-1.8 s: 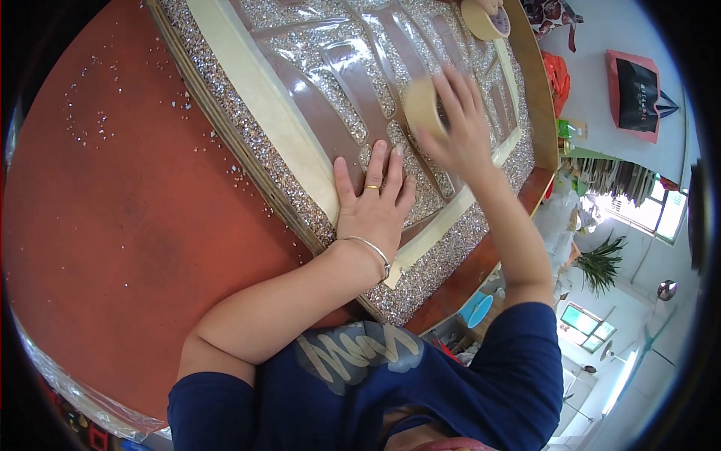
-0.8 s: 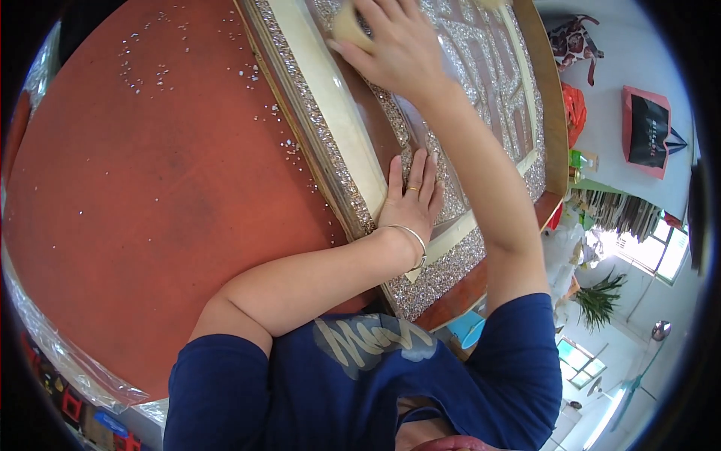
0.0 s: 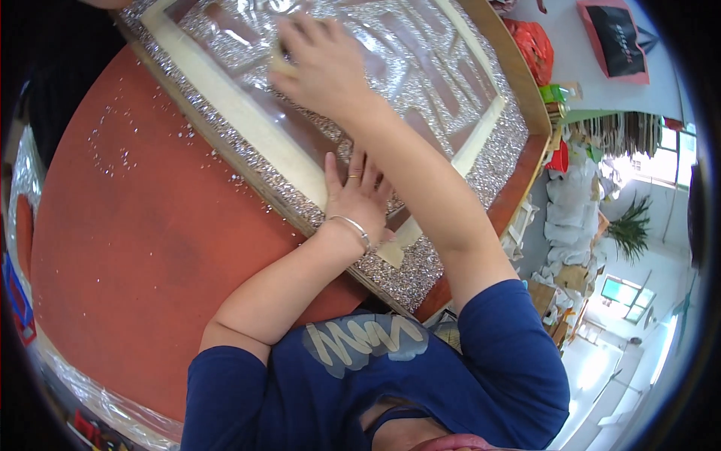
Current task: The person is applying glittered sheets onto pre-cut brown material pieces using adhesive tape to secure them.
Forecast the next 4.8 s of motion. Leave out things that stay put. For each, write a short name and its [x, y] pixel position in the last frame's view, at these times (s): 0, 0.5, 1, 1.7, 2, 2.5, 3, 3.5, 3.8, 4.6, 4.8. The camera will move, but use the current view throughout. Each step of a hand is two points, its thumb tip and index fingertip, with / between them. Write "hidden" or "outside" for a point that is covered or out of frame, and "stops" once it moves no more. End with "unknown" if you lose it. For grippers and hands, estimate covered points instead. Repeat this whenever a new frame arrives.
roll of beige masking tape: [283, 62] [406, 184] [424, 107] [434, 142] [464, 73] [392, 179] stops
left hand: [389, 237]/[392, 170] [382, 235]/[382, 158] unknown
right hand: [277, 67]/[287, 24] [398, 199]/[409, 164] [417, 111]/[435, 80] [424, 153]/[444, 115] [455, 70]/[465, 59] [364, 201]/[392, 164] [366, 194]/[398, 167] [363, 189]/[394, 159] stops

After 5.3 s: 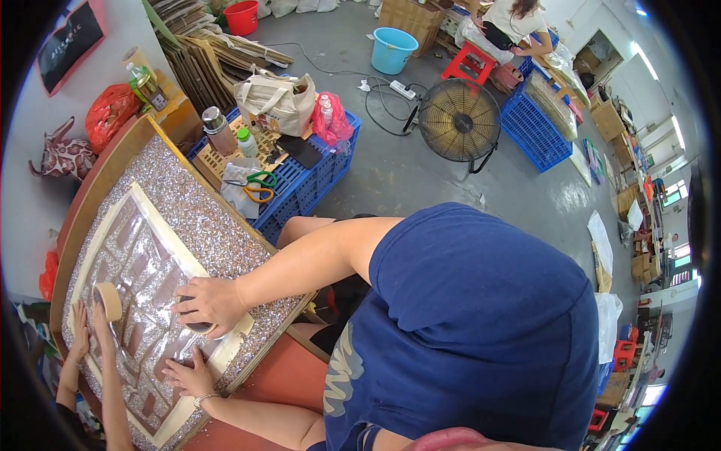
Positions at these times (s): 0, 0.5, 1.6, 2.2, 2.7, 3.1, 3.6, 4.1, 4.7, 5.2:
roll of beige masking tape: [199, 318] [199, 318] [163, 254] [157, 332] [204, 328] [182, 339] [184, 357] stops
right hand: [212, 336]/[182, 322] [211, 334]/[183, 320] [165, 271]/[143, 251] [166, 339]/[138, 343] [224, 336]/[181, 343] [200, 356]/[168, 342] [202, 375]/[166, 354] [200, 374]/[167, 350] [199, 373]/[169, 346] [201, 375]/[168, 359]

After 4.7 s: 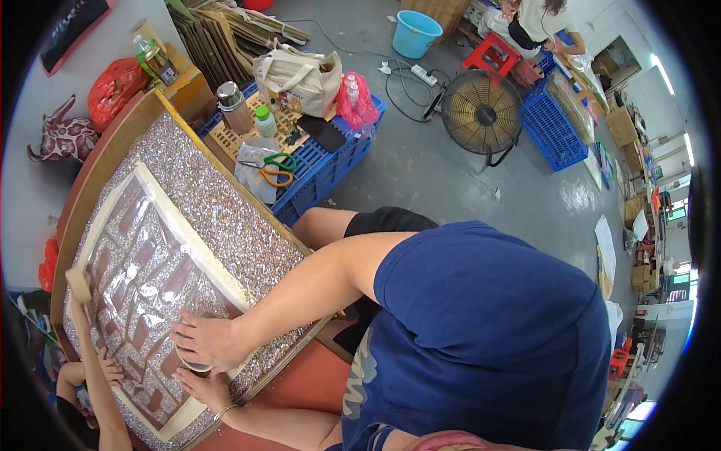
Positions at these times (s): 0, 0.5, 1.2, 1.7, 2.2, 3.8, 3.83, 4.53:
roll of beige masking tape: [197, 356] [197, 358] [195, 358] [195, 331] [195, 331] [151, 291] [161, 321] [209, 321]
tape-edged brown stencil sheet with clear film: [144, 299] [144, 299] [144, 299] [144, 299] [144, 299] [137, 327] [140, 337] [161, 324]
left hand: [214, 365]/[176, 368] [216, 365]/[178, 360] [209, 362]/[178, 357] [223, 410]/[209, 402] [369, 379]/[374, 369] [220, 329]/[197, 355] [221, 330]/[198, 356] [228, 334]/[198, 357]
right hand: [213, 376]/[181, 349] [215, 379]/[180, 363] [209, 369]/[195, 362] [360, 311]/[346, 310] [463, 279]/[457, 281] [156, 297]/[130, 286] [161, 317]/[135, 311] [215, 313]/[190, 323]

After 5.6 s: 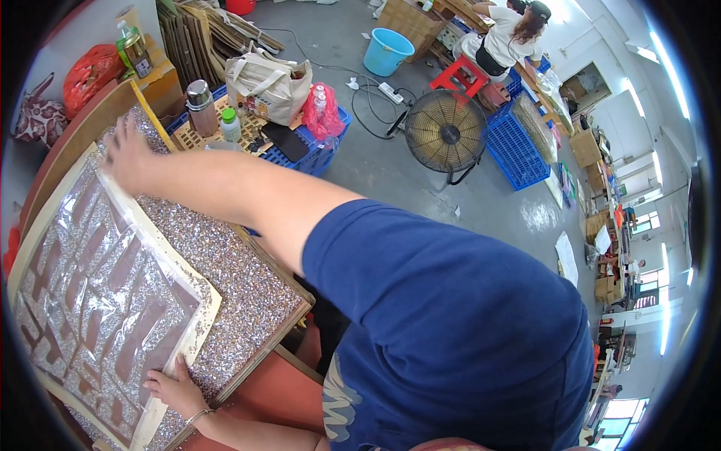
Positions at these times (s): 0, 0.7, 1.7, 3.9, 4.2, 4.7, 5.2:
tape-edged brown stencil sheet with clear film: hidden [91, 303] [68, 332] outside outside outside outside
right hand: [118, 185]/[100, 168] [111, 204]/[113, 188] [53, 248]/[33, 230] [234, 442]/[220, 442] [226, 400]/[202, 401] [340, 430]/outside [430, 442]/outside

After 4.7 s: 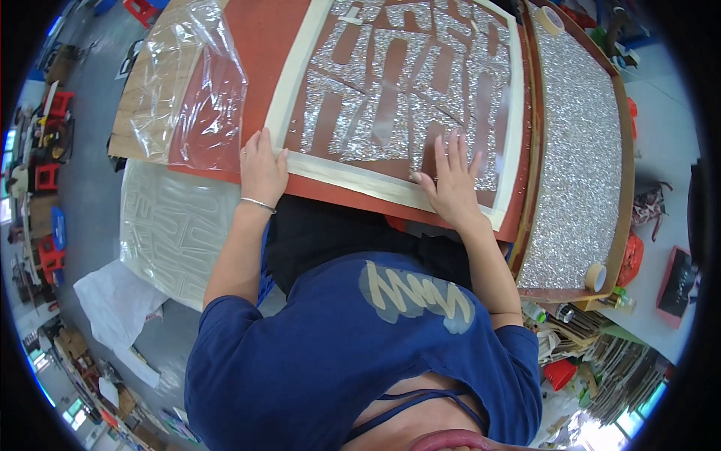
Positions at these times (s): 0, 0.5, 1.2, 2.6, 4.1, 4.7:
tape-edged brown stencil sheet with clear film: [403, 90] [407, 89] [419, 93] [417, 87] [413, 86] [407, 86]
left hand: [279, 150]/[263, 129] [272, 141]/[275, 141] [287, 150]/[286, 149] [337, 141]/[337, 132] [360, 137]/[353, 115] [363, 143]/[356, 134]
right hand: [419, 176]/[441, 139] [287, 185]/[288, 144] [302, 139]/[304, 147] [385, 141]/[387, 125] [391, 146]/[392, 142] [386, 148]/[388, 145]

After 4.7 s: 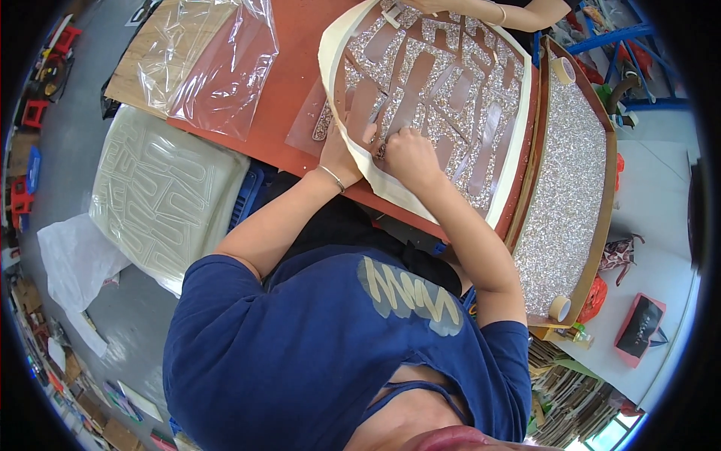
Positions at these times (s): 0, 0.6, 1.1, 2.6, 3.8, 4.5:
left hand: [376, 142]/[371, 132] [384, 145]/[391, 118] [386, 143]/[386, 116] [340, 73]/[338, 53] [377, 27]/[370, 8] [365, 50]/[372, 34]
right hand: [396, 152]/[398, 149] [422, 129]/[421, 114] [437, 94]/[438, 83] [410, 102]/[409, 83] [413, 87]/[401, 69] [416, 27]/[414, 24]

